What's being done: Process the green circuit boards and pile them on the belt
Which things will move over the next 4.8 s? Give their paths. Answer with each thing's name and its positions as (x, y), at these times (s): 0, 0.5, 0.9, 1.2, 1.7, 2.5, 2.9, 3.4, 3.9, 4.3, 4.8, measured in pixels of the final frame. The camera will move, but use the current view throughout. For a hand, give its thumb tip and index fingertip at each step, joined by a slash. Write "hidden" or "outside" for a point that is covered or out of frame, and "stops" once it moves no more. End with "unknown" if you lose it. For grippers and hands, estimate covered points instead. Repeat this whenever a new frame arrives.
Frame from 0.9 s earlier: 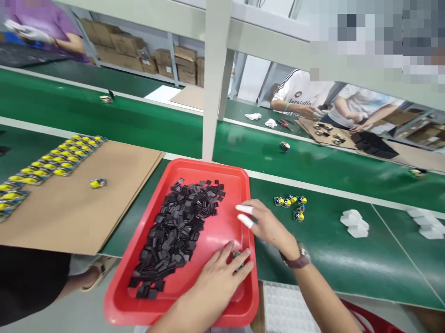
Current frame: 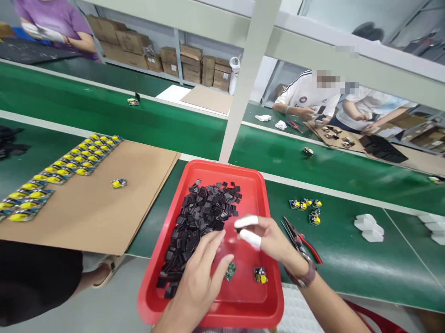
green circuit board with yellow transformer: (230, 271) (230, 271) (235, 270) (240, 269) (246, 268) (245, 266) (249, 266) (250, 268) (252, 271) stops
small black plastic piece: (237, 229) (241, 262) (261, 267) (266, 267) (263, 265) (254, 267) (253, 267) hidden hidden hidden (250, 269)
left hand: (227, 259)/(229, 237) (234, 262)/(237, 271) (241, 269)/(247, 263) (236, 275)/(245, 261) (244, 279)/(248, 255) (243, 280)/(244, 252) (246, 281)/(248, 255) (247, 281)/(249, 258) (249, 284)/(251, 261) (251, 288)/(254, 264) (241, 281)/(253, 260)
right hand: (238, 232)/(233, 226) (245, 268)/(239, 256) (266, 265)/(263, 266) (271, 268)/(268, 263) (265, 272)/(265, 266) (258, 273)/(259, 264) (259, 277)/(256, 272) (258, 277)/(253, 274) (258, 282)/(252, 277) (258, 283)/(250, 275) (258, 282)/(254, 268)

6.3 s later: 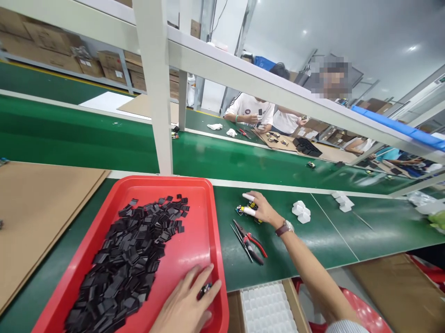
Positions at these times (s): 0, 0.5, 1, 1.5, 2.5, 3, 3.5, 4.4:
green circuit board with yellow transformer: (241, 210) (252, 219) (266, 230) stops
green circuit board with yellow transformer: (204, 290) (202, 294) (179, 303) (151, 320) (154, 311) (165, 306) (166, 308) (168, 315)
small black plastic piece: hidden hidden hidden (178, 236) (167, 304) (174, 306) (173, 305) hidden
left hand: (195, 305)/(218, 283) (191, 307)/(208, 299) (173, 317)/(184, 288) (148, 332)/(159, 304) (149, 296)/(169, 291) (164, 316)/(175, 289) (171, 327)/(175, 289) outside/(180, 295)
right hand: (245, 208)/(244, 195) (246, 219)/(243, 210) (195, 235)/(190, 228) (179, 239)/(181, 236) (178, 307)/(168, 304) (181, 308)/(176, 301) (181, 312)/(173, 306) (180, 323)/(168, 318)

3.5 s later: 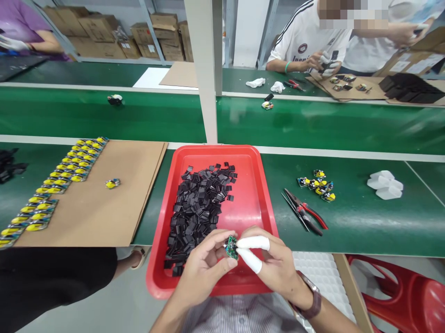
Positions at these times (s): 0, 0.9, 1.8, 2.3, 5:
strip of joined circuit boards: (35, 214) (35, 214) (35, 214) (35, 214) (92, 221)
left hand: (236, 260)/(235, 235) (238, 264)/(240, 240) (236, 255)/(238, 237) (228, 254)/(236, 241) (105, 227)/(109, 226)
right hand: (243, 252)/(238, 248) (243, 259)/(235, 254) (245, 255)/(244, 241) (240, 258)/(237, 247) unknown

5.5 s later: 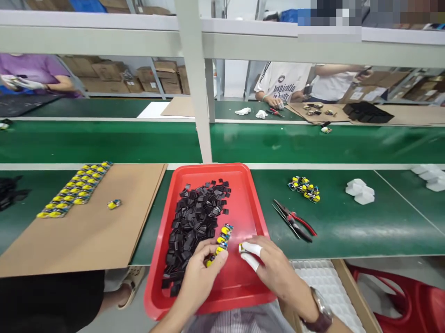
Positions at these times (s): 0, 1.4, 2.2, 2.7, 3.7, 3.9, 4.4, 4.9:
strip of joined circuit boards: (220, 244) hidden hidden (257, 241) hidden hidden hidden hidden
green circuit board with yellow transformer: hidden hidden hidden hidden hidden hidden (211, 248) (227, 251)
green circuit board with yellow transformer: (243, 248) hidden hidden (251, 229) stops
small black plastic piece: hidden hidden hidden hidden hidden hidden (225, 221) (232, 231)

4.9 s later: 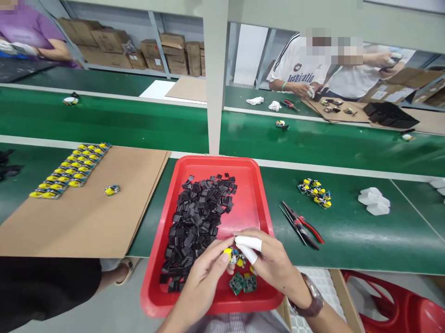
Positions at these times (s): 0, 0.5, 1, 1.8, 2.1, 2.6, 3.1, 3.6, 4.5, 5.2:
green circuit board with yellow transformer: (232, 255) (233, 254) (232, 257) (232, 255) (235, 255) (236, 258) (237, 257) (238, 260) (240, 263) (312, 203)
small black plastic piece: (237, 233) (248, 251) (245, 251) (239, 251) (241, 253) (241, 254) (241, 255) (241, 252) (240, 259) hidden
left hand: (229, 254)/(236, 239) (231, 262)/(231, 238) (236, 266)/(229, 245) (235, 272)/(231, 255) (234, 273)/(233, 253) (235, 273)/(237, 256) (236, 266)/(240, 248) (233, 266)/(243, 249) (233, 266)/(238, 251) (241, 272)/(236, 247)
right hand: (243, 248)/(234, 237) (253, 257)/(252, 254) (246, 256)/(245, 251) (245, 255)/(243, 254) (246, 259)/(245, 255) (243, 264)/(240, 265) (245, 260)/(239, 247) (242, 271)/(241, 251) (243, 275)/(246, 265) (315, 210)/(308, 206)

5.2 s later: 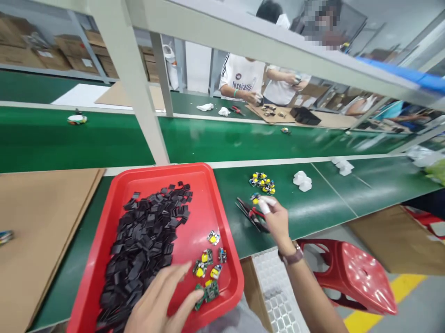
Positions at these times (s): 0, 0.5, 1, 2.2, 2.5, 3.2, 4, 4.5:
green circuit board with yellow transformer: (256, 199) (260, 188) (258, 205) stops
green circuit board with yellow transformer: (200, 296) (188, 302) (166, 302) (182, 282) (184, 281) (183, 288) (186, 292) (191, 287)
left hand: (196, 292)/(189, 265) (194, 299)/(198, 289) (158, 300)/(171, 283) (172, 290)/(182, 262) (190, 294)/(191, 263) (189, 301)/(190, 268) (193, 303)/(195, 271) (199, 305)/(195, 271)
right hand: (259, 204)/(255, 202) (252, 183)/(249, 178) (189, 221)/(186, 224) (201, 280)/(193, 279) (200, 286)/(191, 286) (197, 290)/(190, 298) (200, 291)/(193, 302) (197, 292)/(195, 285)

